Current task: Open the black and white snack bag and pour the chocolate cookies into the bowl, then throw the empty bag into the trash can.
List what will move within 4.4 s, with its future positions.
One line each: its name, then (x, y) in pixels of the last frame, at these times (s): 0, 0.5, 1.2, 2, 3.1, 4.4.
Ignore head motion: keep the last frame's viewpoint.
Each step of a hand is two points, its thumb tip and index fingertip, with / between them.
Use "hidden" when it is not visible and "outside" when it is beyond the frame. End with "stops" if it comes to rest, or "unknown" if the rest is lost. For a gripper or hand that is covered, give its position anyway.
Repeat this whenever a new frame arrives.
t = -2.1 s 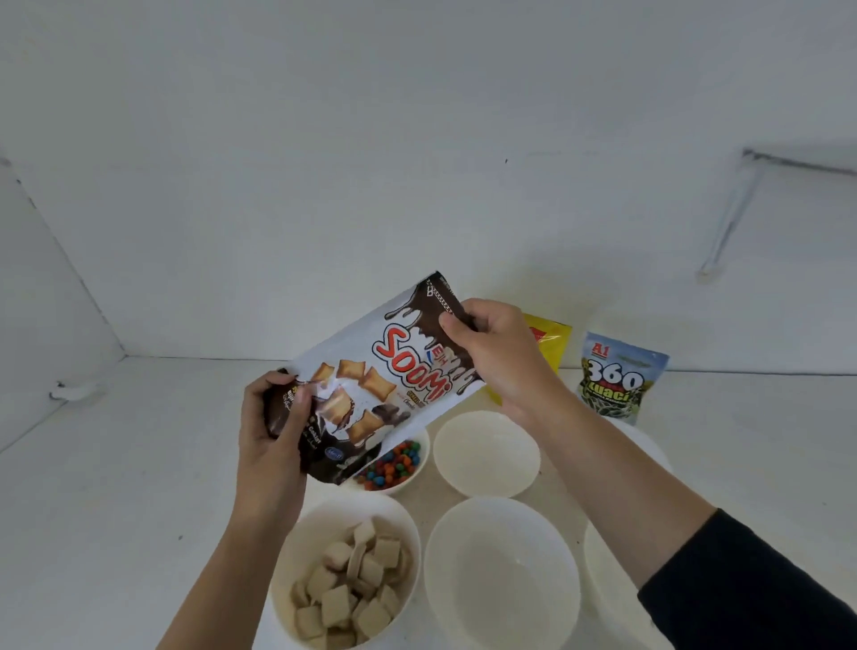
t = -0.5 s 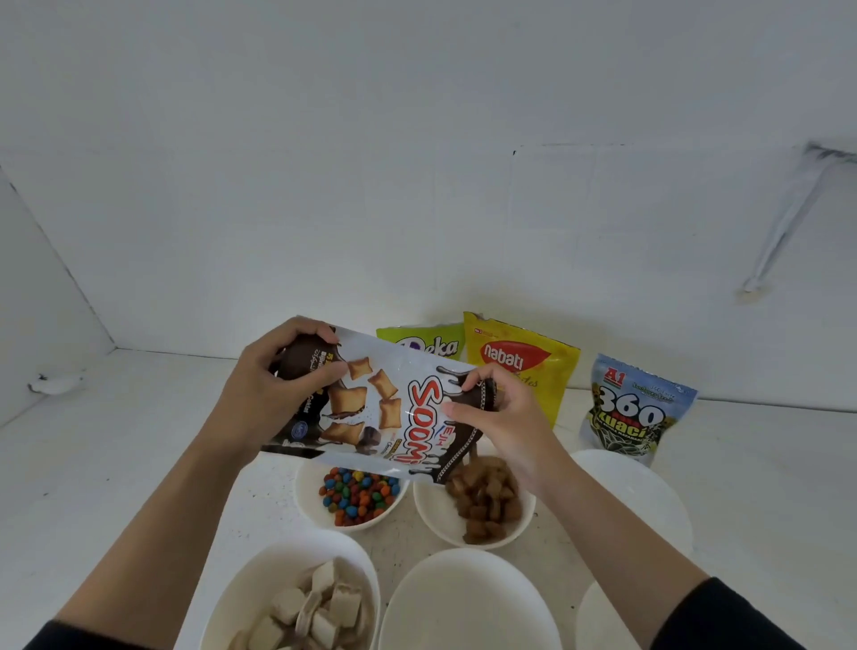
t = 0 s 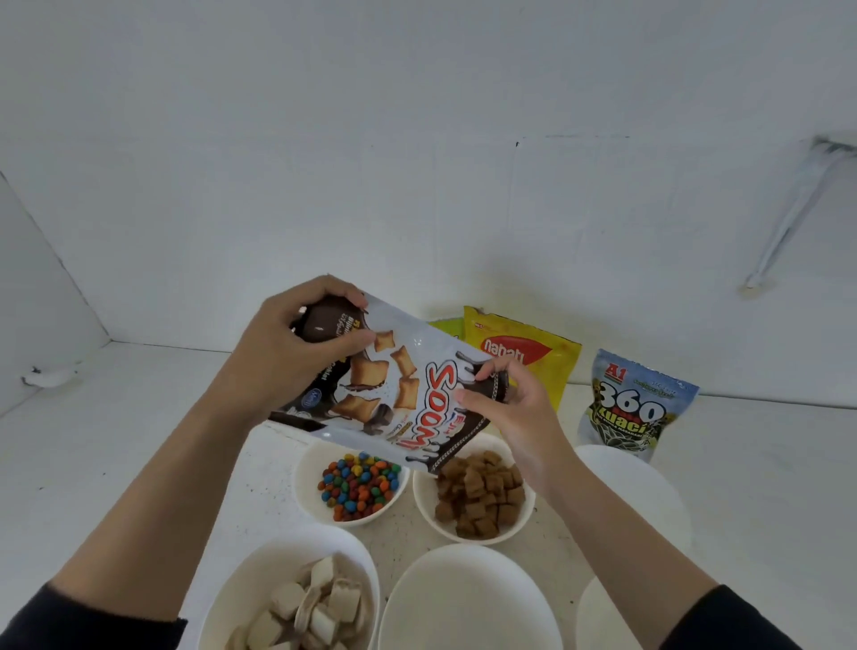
black and white SooMi snack bag: (388, 382) (413, 344) (430, 364) (342, 470) hidden outside
left hand: (369, 333)/(361, 308) (435, 274)/(439, 236) (440, 307)/(451, 260) (238, 480)/(228, 447) unknown
right hand: (454, 396)/(477, 382) (483, 382)/(507, 374) (490, 407)/(510, 391) (439, 445)/(439, 428) outside outside

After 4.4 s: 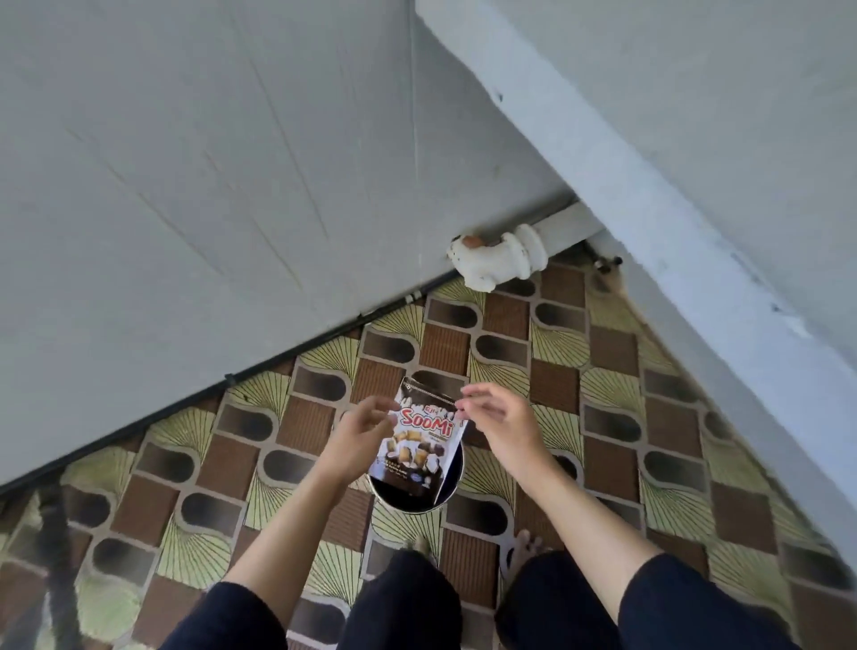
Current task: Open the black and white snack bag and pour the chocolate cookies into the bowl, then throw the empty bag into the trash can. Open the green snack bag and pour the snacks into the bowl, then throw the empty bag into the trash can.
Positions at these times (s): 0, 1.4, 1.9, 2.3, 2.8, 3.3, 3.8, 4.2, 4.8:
left hand: (393, 415)/(403, 411) outside outside unknown
right hand: (463, 403)/(459, 394) outside unknown

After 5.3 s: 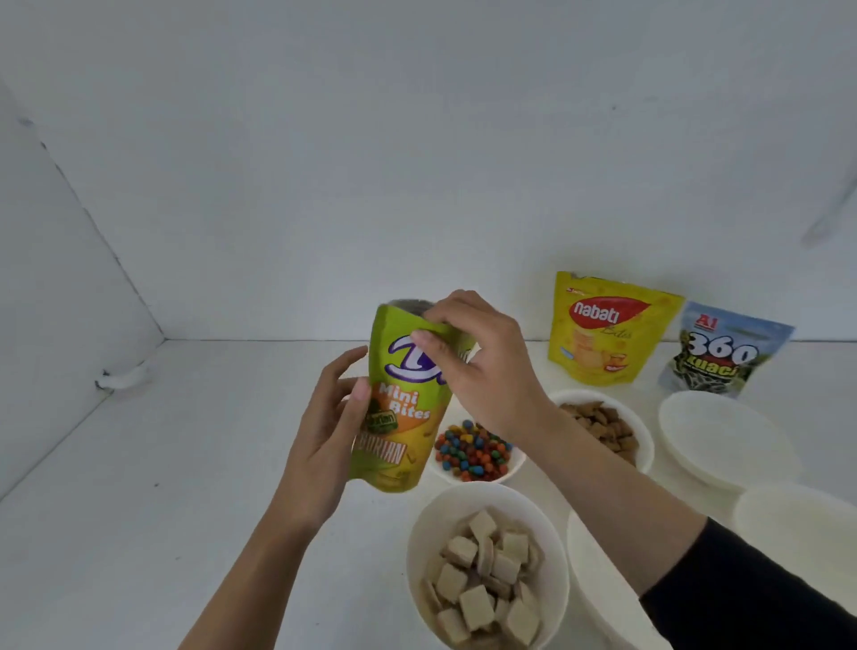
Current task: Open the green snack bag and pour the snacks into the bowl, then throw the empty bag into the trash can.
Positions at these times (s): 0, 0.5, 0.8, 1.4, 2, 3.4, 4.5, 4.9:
green Deka snack bag: (406, 397) (620, 348) (692, 347) (714, 378) (717, 378) (761, 332) (757, 354) (747, 354)
left hand: (367, 379)/(375, 350) (574, 384)/(543, 346) (629, 368)/(622, 346) (719, 393)/(681, 359) (734, 378)/(716, 339) (797, 312)/(792, 273) (769, 359)/(791, 316) (724, 345)/(735, 323)
right hand: (420, 330)/(422, 332) (661, 281)/(661, 280) (729, 292)/(734, 275) (755, 357)/(761, 345) (744, 379)/(761, 372) (781, 345)/(791, 355) (774, 365)/(794, 367) (759, 381)/(781, 355)

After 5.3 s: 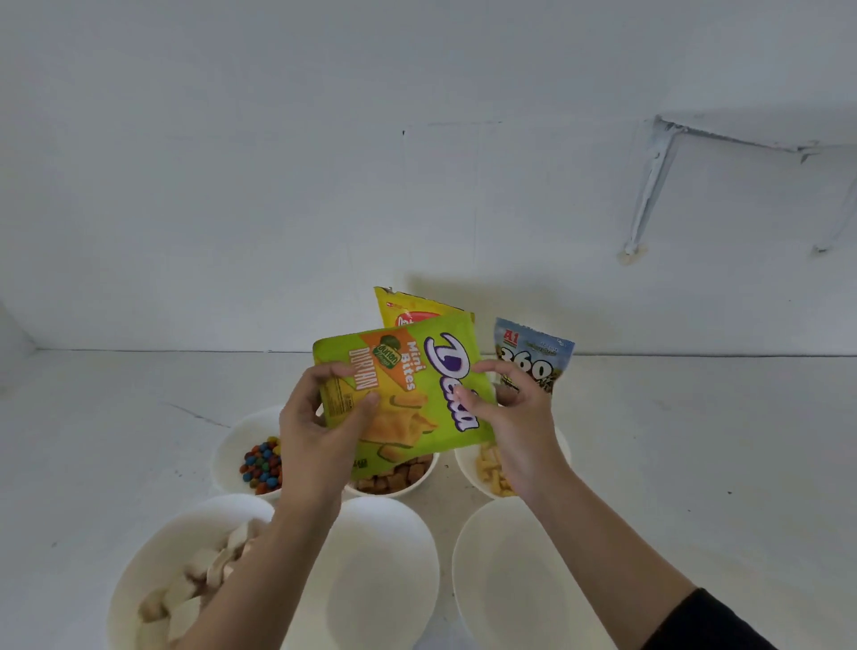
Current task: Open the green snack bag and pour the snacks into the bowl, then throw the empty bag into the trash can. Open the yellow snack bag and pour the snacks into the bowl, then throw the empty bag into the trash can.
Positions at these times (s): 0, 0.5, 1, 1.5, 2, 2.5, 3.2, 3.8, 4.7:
green Deka snack bag: (403, 393) (173, 442) outside outside outside outside outside hidden hidden
left hand: (375, 395)/(356, 374) (180, 483)/(111, 456) outside outside outside outside outside outside (408, 306)/(409, 305)
right hand: (453, 396)/(469, 373) (259, 422)/(276, 373) outside outside outside outside outside outside (454, 321)/(449, 312)

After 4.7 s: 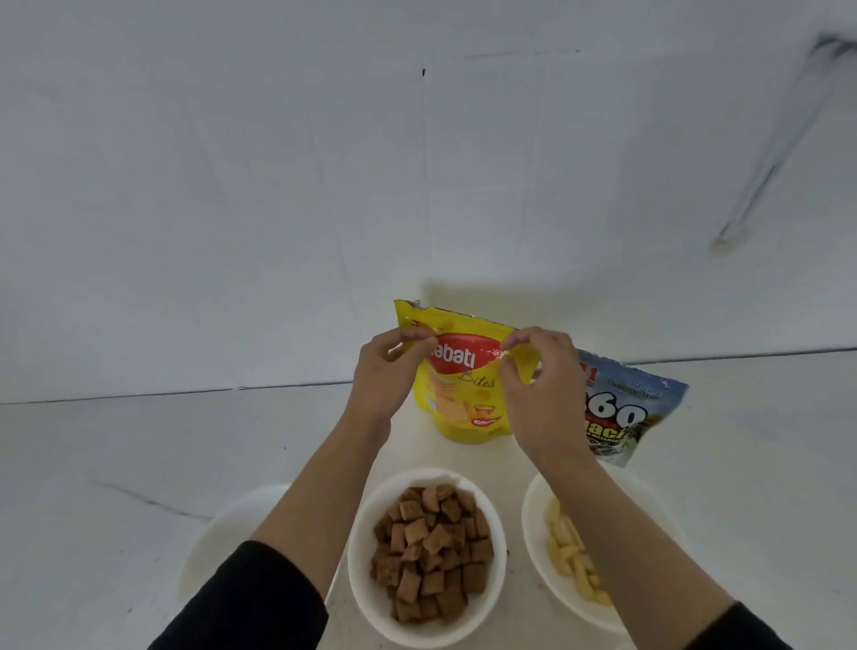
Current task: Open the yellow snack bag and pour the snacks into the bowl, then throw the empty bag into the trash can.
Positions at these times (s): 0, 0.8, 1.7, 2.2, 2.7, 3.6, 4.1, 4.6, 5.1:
yellow Nabati snack bag: (465, 371) outside outside outside outside outside outside outside outside
left hand: (436, 339)/(438, 338) outside outside outside outside outside outside outside outside
right hand: (507, 358)/(499, 348) (215, 383)/(149, 377) outside outside outside outside outside outside outside

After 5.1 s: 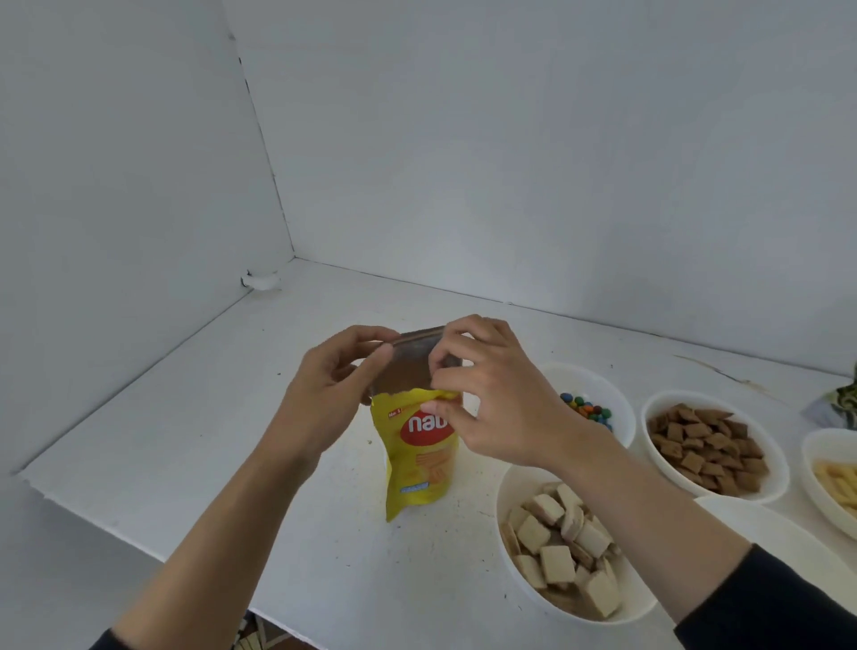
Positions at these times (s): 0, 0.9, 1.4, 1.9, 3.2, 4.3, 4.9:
yellow Nabati snack bag: (418, 432) (597, 369) (723, 416) (776, 505) outside outside (761, 470)
left hand: (384, 343)/(402, 340) (541, 420)/(498, 375) (602, 389)/(596, 358) (718, 455)/(727, 409) outside outside (675, 437)/(656, 396)
right hand: (425, 401)/(437, 399) (663, 290)/(680, 265) (850, 397)/outside outside outside outside (837, 539)/outside

